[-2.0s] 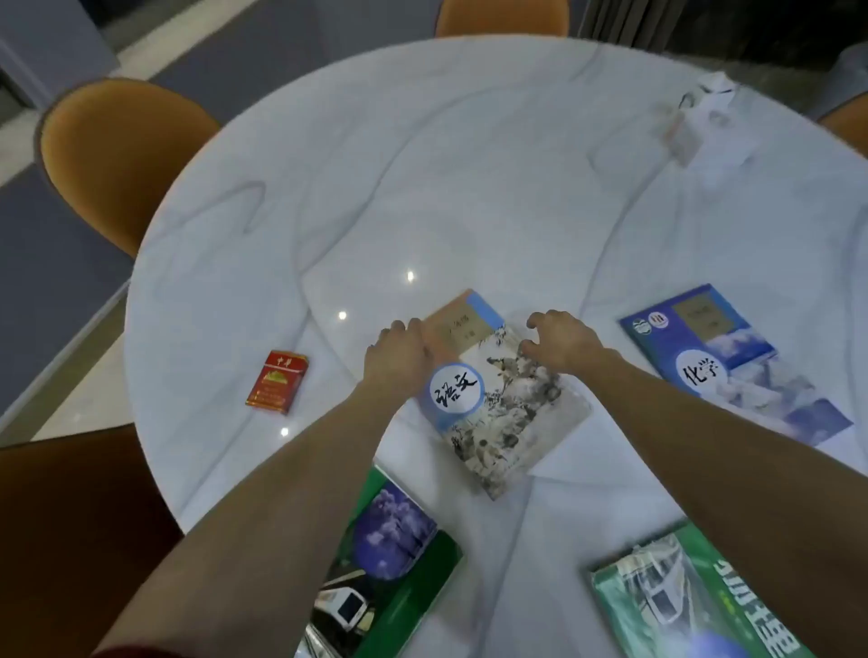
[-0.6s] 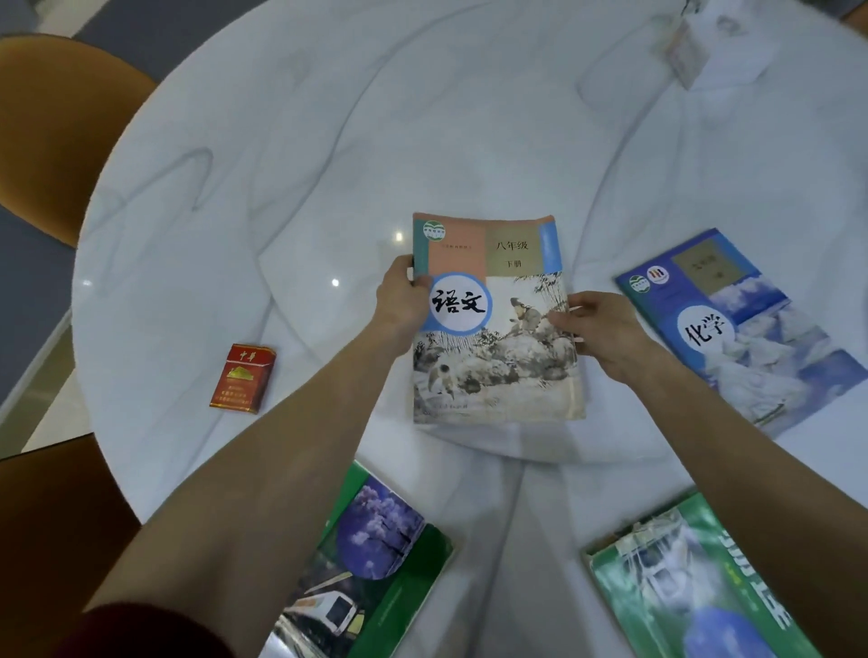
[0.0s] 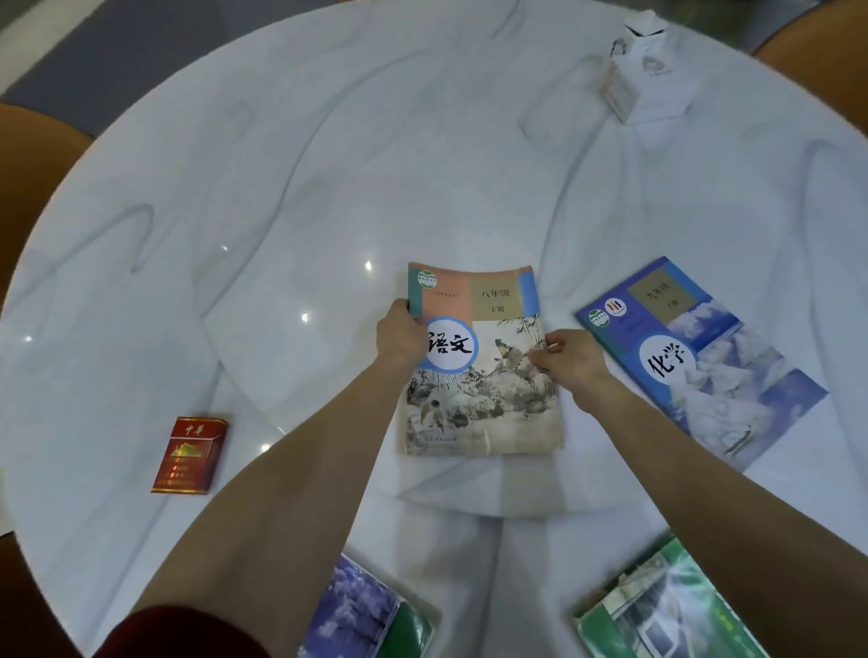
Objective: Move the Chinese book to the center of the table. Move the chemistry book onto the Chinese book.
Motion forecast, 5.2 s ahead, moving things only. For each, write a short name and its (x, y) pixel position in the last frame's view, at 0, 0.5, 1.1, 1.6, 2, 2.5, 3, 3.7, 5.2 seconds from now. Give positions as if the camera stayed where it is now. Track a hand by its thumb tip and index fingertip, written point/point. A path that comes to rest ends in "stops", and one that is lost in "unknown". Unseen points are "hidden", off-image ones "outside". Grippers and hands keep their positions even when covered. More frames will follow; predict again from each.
blue chemistry textbook: (698, 360) (698, 360) (698, 360) (702, 365) (704, 371) (642, 336) (491, 327) (476, 358) (475, 364)
left hand: (415, 319)/(414, 312) (472, 305)/(468, 297) (620, 354)/(600, 340) (654, 369)/(625, 370) (653, 372)/(625, 329) (564, 327)/(559, 278) (420, 319)/(417, 288) (414, 355)/(407, 351) (515, 435)/(509, 409)
right hand: (530, 356)/(536, 353) (605, 325)/(601, 333) (712, 320)/(718, 303) (700, 328)/(733, 318) (708, 333)/(734, 337) (685, 310)/(693, 311) (550, 310)/(555, 288) (535, 343)/(536, 335) (618, 448)/(619, 428)

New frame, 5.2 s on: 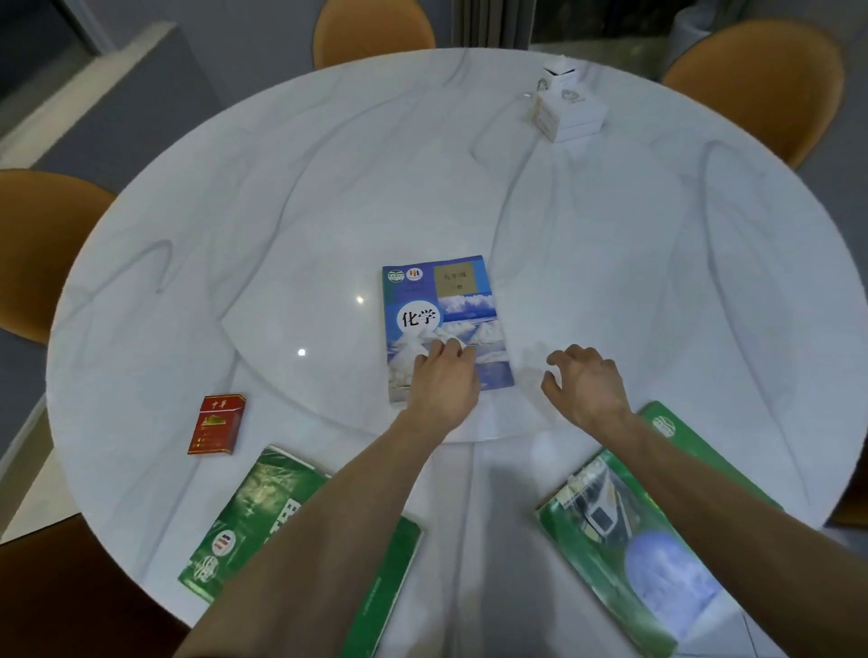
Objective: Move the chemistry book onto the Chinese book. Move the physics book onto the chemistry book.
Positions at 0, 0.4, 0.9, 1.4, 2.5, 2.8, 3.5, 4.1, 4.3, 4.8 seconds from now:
green physics textbook: (654, 524) (654, 524) (630, 518) (633, 522) (515, 353) (467, 308) (451, 328) (448, 329) (445, 326) (447, 320)
left hand: (469, 367)/(465, 352) (568, 434)/(566, 423) (617, 479)/(604, 447) (611, 475)/(623, 454) (445, 339)/(455, 318) (402, 300)/(405, 284) (393, 324)/(392, 327) (389, 327)/(386, 338) (382, 330)/(378, 335) (341, 385)/(337, 372)
right hand: (550, 371)/(553, 360) (648, 471)/(650, 464) (696, 561)/(718, 560) (708, 575)/(738, 559) (582, 343)/(584, 314) (521, 291)/(519, 266) (495, 310)/(491, 310) (493, 312)/(494, 314) (494, 311)/(501, 309) (410, 348)/(413, 342)

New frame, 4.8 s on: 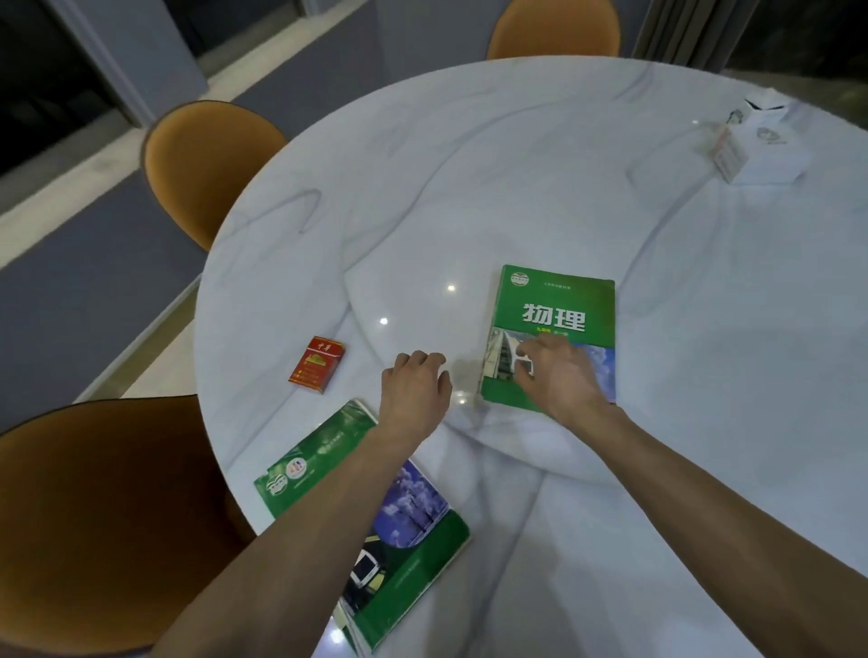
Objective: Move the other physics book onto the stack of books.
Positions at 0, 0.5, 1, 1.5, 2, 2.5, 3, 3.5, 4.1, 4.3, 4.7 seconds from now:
worn green physics textbook: (361, 518) (361, 518) (357, 521) (364, 518) (362, 501) (467, 408) (558, 337) (566, 339) (560, 340) stops
left hand: (441, 369)/(439, 355) (346, 476)/(346, 460) (306, 527)/(284, 508) (311, 528)/(292, 498) (303, 502)/(281, 465) (407, 381)/(396, 343) (501, 306)/(502, 280) (516, 310)/(518, 285) (509, 322)/(514, 305) (508, 321)/(516, 302) (503, 322)/(505, 308)
right hand: (520, 357)/(522, 351) (419, 443)/(420, 423) (392, 480)/(411, 465) (403, 474)/(417, 466) (413, 468)/(425, 453) (530, 393)/(543, 383) (613, 337)/(625, 334) (616, 346)/(624, 344) (618, 351)/(616, 344) (618, 354)/(614, 345) (618, 350)/(623, 341)

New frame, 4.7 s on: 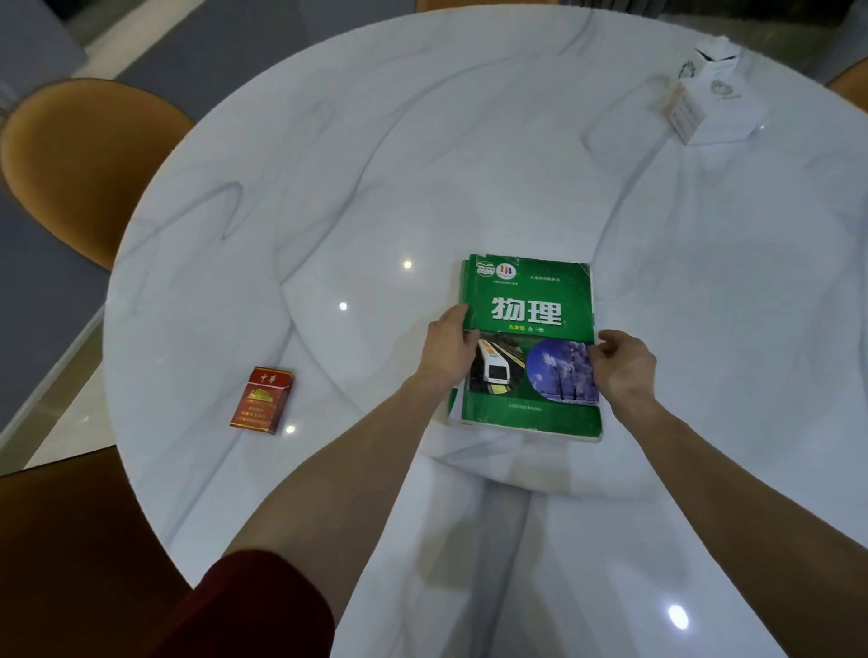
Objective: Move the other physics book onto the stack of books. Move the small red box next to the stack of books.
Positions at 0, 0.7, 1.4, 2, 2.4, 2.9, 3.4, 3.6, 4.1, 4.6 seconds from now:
small red box: (262, 400) (262, 400) (266, 400) (266, 400) (329, 369) (554, 381) (822, 459) outside outside outside
left hand: (471, 331)/(471, 313) (314, 370)/(319, 340) (260, 437)/(266, 374) (282, 433)/(271, 379) (347, 407)/(336, 350) (569, 429)/(554, 358) (848, 509)/(828, 434) outside outside outside
right hand: (597, 348)/(601, 336) (395, 351)/(387, 345) (280, 415)/(294, 399) (288, 407)/(285, 399) (357, 376)/(352, 367) (588, 393)/(575, 375) outside/(850, 461) outside outside outside

